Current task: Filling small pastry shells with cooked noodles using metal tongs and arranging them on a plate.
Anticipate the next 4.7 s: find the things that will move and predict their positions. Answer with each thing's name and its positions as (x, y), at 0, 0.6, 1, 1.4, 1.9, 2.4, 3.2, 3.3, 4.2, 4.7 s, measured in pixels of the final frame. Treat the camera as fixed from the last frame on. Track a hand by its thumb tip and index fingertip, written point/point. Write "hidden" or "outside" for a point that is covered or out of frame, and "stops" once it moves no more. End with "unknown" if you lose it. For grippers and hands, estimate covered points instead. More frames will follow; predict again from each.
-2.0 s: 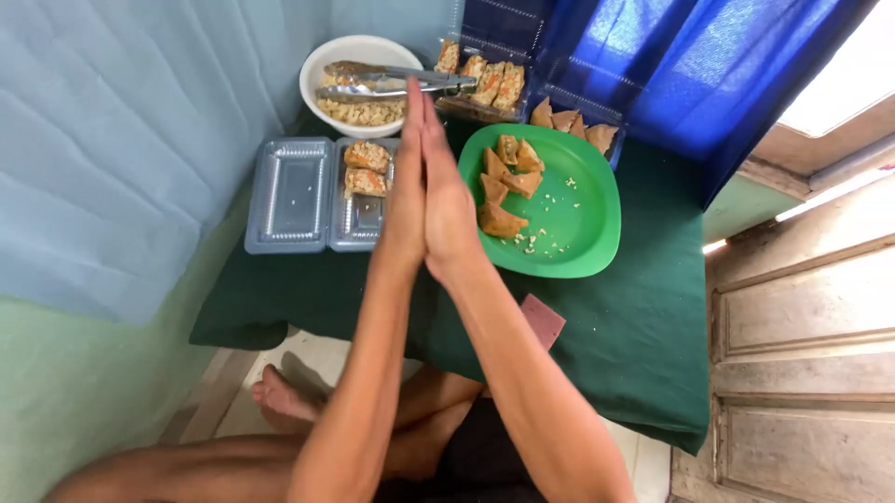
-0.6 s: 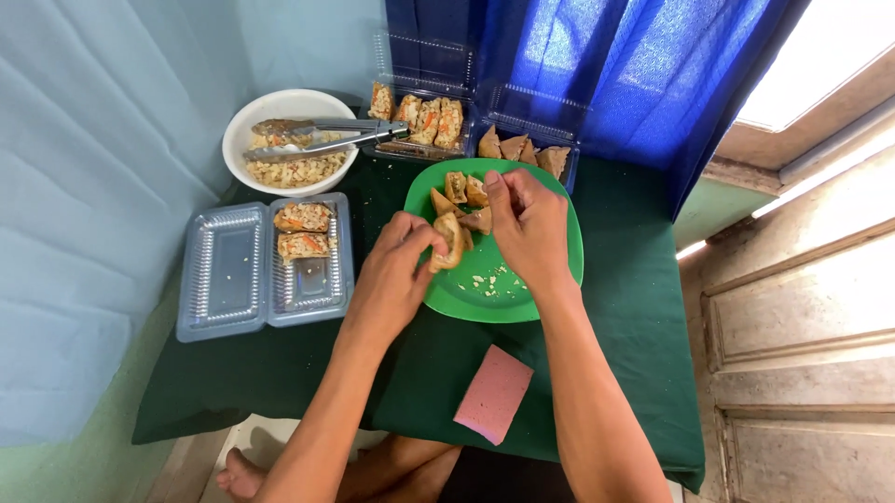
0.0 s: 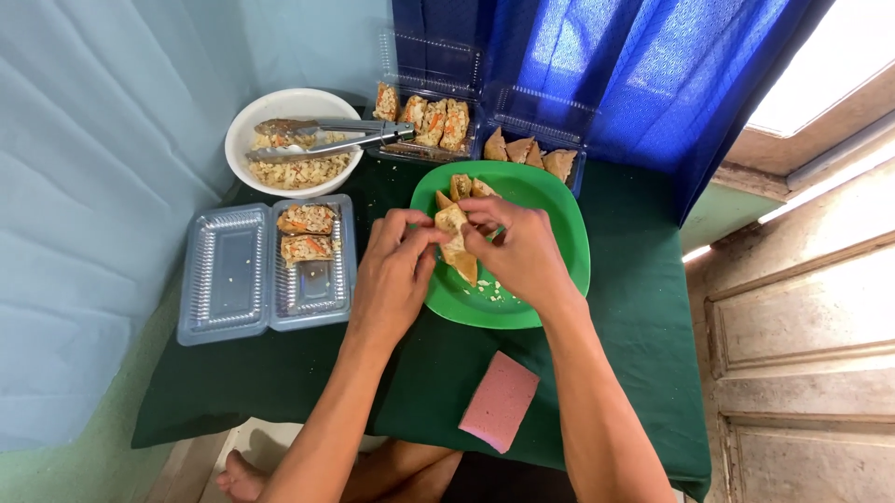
slit fried pastry shell: (452, 229) (455, 207) (420, 204) (435, 202) (432, 207) (431, 210) (432, 208) (430, 209) (416, 205) (411, 208)
triangular fried pastry shell: (482, 225) (482, 225) (482, 225) (479, 258) (489, 256) stops
triangular fried pastry shell: (482, 190) (482, 190) (482, 190) (483, 199) (483, 211) (483, 224) stops
triangular fried pastry shell: (460, 186) (460, 186) (460, 186) (460, 186) (465, 212) stops
left hand: (432, 249)/(446, 241) (442, 217)/(452, 187) (409, 199)/(408, 176) (429, 195)/(431, 180) (423, 202)/(431, 188) (420, 203)/(429, 189) (422, 201)/(429, 186) (422, 201)/(429, 187) (408, 198)/(413, 183) (401, 203)/(405, 184)
right hand: (467, 234)/(458, 207) (463, 210)/(460, 189) (497, 188)/(492, 171) (475, 220)/(454, 187) (474, 212)/(459, 199) (503, 236)/(492, 226) (469, 278)/(482, 202) (472, 279)/(481, 208) (516, 204)/(505, 199) (498, 198)/(485, 204)

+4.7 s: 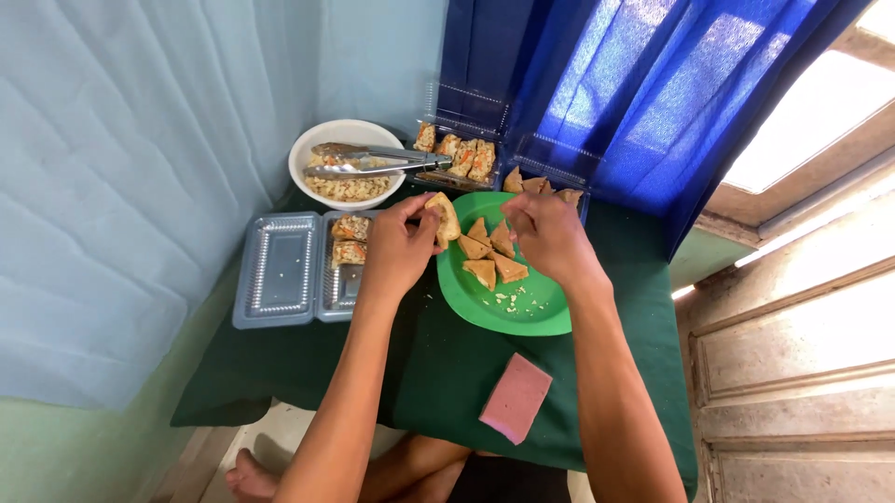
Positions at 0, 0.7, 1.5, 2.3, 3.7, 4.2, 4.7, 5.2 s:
slit fried pastry shell: (443, 218) (462, 247) (431, 222) (311, 185) hidden hidden (271, 111) (282, 144)
metal tongs: (375, 161) (375, 161) (375, 161) (375, 161) hidden hidden (419, 96) (382, 120)
left hand: (434, 213)/(439, 198) (450, 230)/(452, 217) (420, 241)/(412, 203) (314, 211)/(294, 178) (228, 15)/(198, 3) (232, 20)/outside (273, 135)/(245, 97) (281, 158)/(256, 130)
right hand: (518, 215)/(506, 221) (468, 239)/(461, 230) (477, 202)/(470, 201) (386, 120)/(386, 125) (372, 34)/(387, 34) outside (410, 79)/(423, 78) (368, 102)/(380, 94)

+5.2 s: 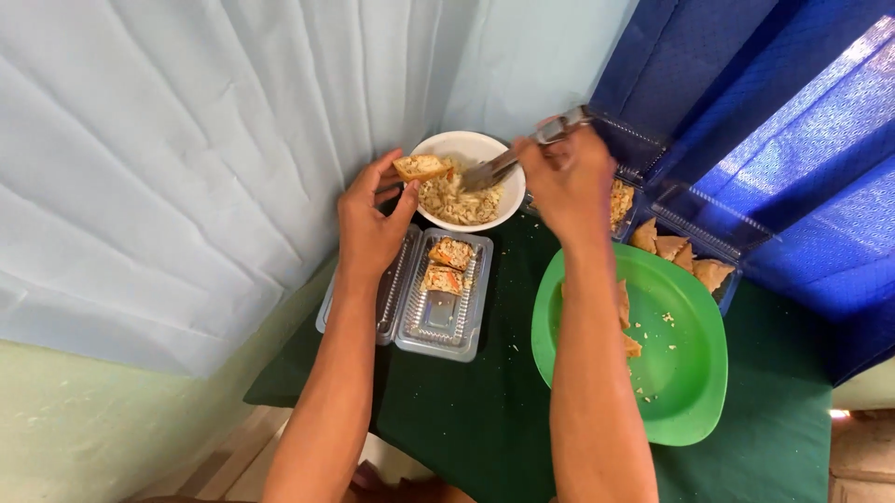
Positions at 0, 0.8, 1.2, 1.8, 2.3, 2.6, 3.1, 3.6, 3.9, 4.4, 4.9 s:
metal tongs: (524, 149) (525, 154) (524, 171) (542, 148) (520, 168) (513, 163) (492, 169) (527, 156) (524, 159) (525, 162) (515, 156)
right hand: (526, 139)/(540, 130) (530, 146)/(541, 143) (529, 158)/(540, 155) (552, 138)/(556, 139) (523, 156)/(538, 163) (525, 147)/(536, 152) (503, 160)/(514, 153) (552, 145)/(562, 141) (547, 148)/(556, 140) (548, 144)/(556, 137) (546, 138)/(557, 137)

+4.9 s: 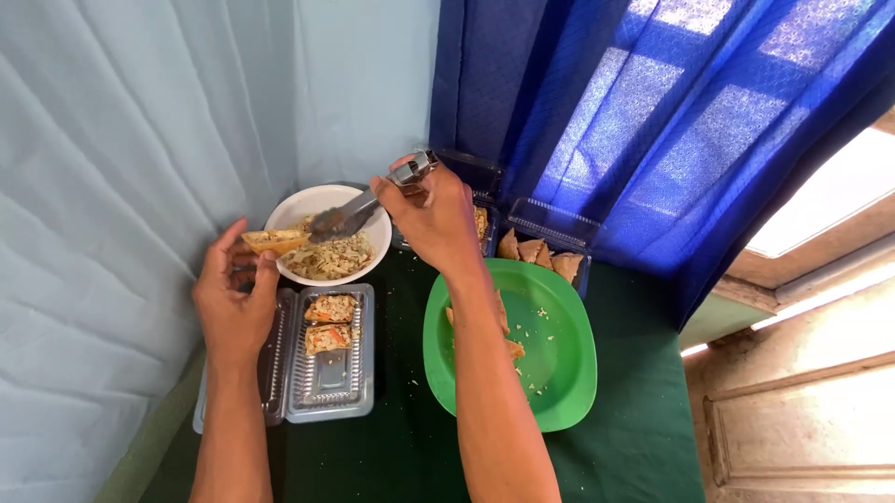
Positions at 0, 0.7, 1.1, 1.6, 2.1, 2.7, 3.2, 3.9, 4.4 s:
metal tongs: (371, 200) (381, 199) (333, 216) (353, 218) (380, 197) (380, 202) (358, 200) (353, 211) (380, 190)
left hand: (272, 252)/(243, 223) (277, 257)/(248, 221) (277, 253)/(228, 212) (275, 259)/(250, 228) (276, 254)/(246, 229) (276, 255)/(243, 223) (285, 261)/(263, 229) (278, 256)/(249, 231) (280, 261)/(258, 229)
right hand: (380, 183)/(394, 179) (381, 185)/(395, 183) (333, 206)/(348, 188) (359, 207)/(359, 206) (384, 186)/(395, 179) (383, 193)/(390, 181) (366, 186)/(379, 169) (358, 201)/(366, 188) (396, 175)/(401, 162)

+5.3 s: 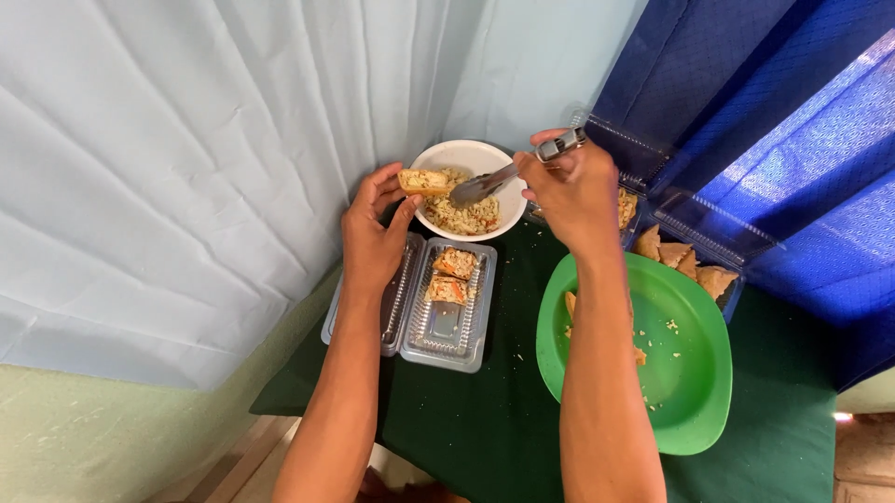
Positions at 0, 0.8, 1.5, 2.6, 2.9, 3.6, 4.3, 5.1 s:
metal tongs: (516, 168) (531, 150) (532, 171) (538, 150) (511, 160) (549, 151) (526, 154) (523, 156)
right hand: (521, 162)/(532, 148) (547, 139)/(562, 121) (539, 162)/(550, 150) (564, 133)/(575, 117) (523, 154)/(538, 135) (568, 141)/(581, 124) (540, 145)/(554, 121) (535, 148)/(550, 124)

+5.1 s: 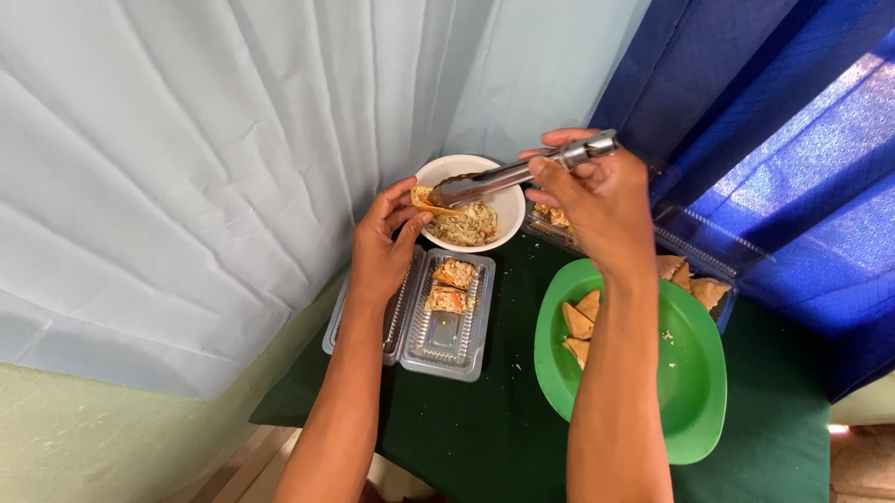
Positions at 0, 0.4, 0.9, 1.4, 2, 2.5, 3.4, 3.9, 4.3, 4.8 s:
metal tongs: (523, 170) (543, 176) (515, 195) (518, 173) (500, 202) (538, 165) (543, 171) (514, 178) (543, 169) (518, 164)
left hand: (431, 214)/(415, 178) (417, 210)/(401, 177) (418, 210)/(399, 179) (414, 208)/(397, 178) (415, 209)/(396, 179) (415, 207)/(396, 176) (416, 206)/(397, 176) (418, 207)/(397, 177) (420, 208)/(401, 176) (421, 213)/(406, 177)
right hand: (535, 163)/(548, 140) (550, 166)/(567, 155) (529, 177)/(538, 187) (529, 159)/(542, 164) (524, 177)/(529, 195) (553, 156)/(564, 153) (555, 166)/(562, 155) (526, 173)/(533, 161) (554, 162)/(563, 148) (536, 156)/(549, 137)

